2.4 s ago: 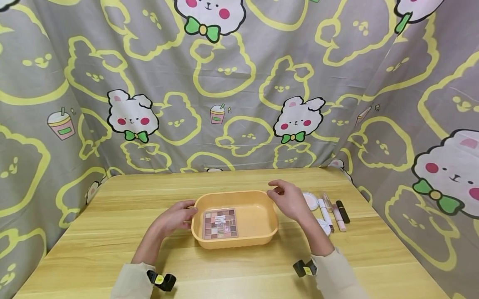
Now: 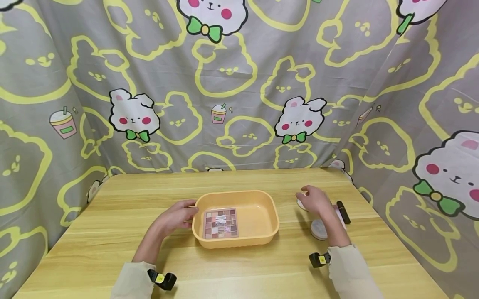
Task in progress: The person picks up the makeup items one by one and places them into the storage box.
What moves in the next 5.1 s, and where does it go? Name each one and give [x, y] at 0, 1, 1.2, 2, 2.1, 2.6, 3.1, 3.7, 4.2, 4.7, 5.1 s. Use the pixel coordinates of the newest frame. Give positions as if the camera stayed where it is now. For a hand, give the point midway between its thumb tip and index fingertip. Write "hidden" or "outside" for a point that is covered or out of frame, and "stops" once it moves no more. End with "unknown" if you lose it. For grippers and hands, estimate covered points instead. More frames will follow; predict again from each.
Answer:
round pink blush compact: [305, 202] [305, 201] [305, 201] [305, 201] [304, 201] [297, 206] [295, 210] stops
right hand: [301, 192] [305, 198] [304, 201] [302, 203] [301, 204] [295, 209] [292, 211] [294, 198] [292, 207] stops

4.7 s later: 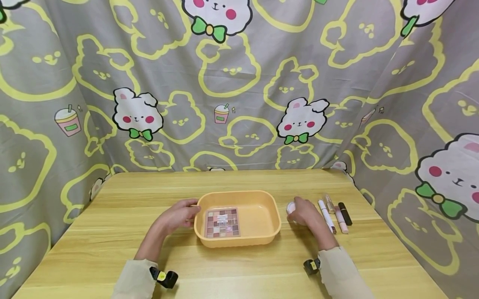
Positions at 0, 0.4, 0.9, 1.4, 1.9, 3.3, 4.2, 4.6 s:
round pink blush compact: [295, 211] [295, 211] [295, 211] [294, 209] [293, 205] [290, 197] [280, 197] [278, 198]
right hand: [294, 211] [295, 211] [295, 210] [294, 210] [293, 206] [290, 197] [279, 197] [277, 197]

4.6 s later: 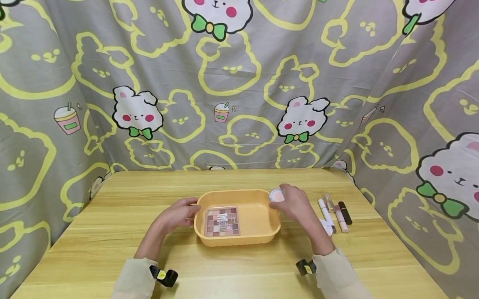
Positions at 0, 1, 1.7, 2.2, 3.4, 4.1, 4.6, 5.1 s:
round pink blush compact: [278, 197] [268, 199] [256, 207] [251, 216] [249, 222] stops
right hand: [277, 196] [267, 199] [253, 210] [248, 219] [247, 224] stops

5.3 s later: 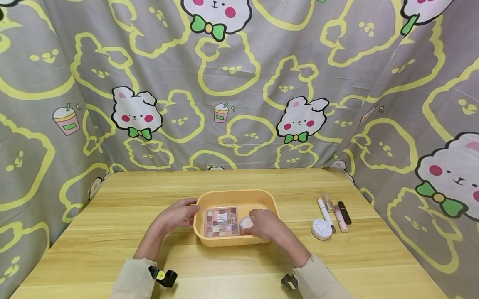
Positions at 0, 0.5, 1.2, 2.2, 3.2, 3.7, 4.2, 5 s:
right hand: [246, 226] [245, 226] [247, 226] [253, 207] [274, 195] [280, 193] [290, 192] [300, 196]

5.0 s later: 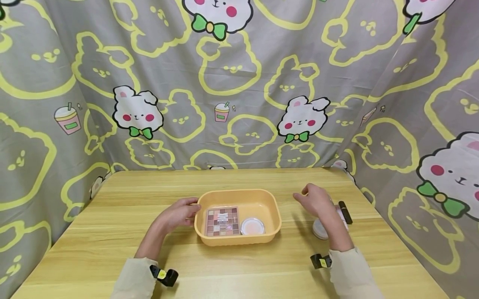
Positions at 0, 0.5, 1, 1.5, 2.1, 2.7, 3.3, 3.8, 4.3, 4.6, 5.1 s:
round white powder case: [322, 228] [322, 228] [322, 228] [322, 228] [322, 228] [317, 223] [316, 222] [315, 221] [313, 220] stops
right hand: [301, 195] [308, 207] [314, 210] [321, 208] [321, 220] [316, 218] stops

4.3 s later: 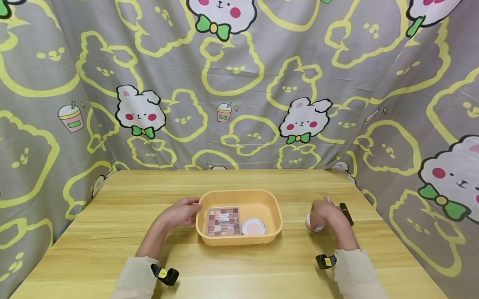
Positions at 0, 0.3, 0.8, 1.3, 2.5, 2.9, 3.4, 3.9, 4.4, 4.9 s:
round white powder case: [314, 221] [313, 221] [313, 218] [311, 214] [304, 205] [302, 200] [296, 194] [289, 192] [281, 193] [274, 195]

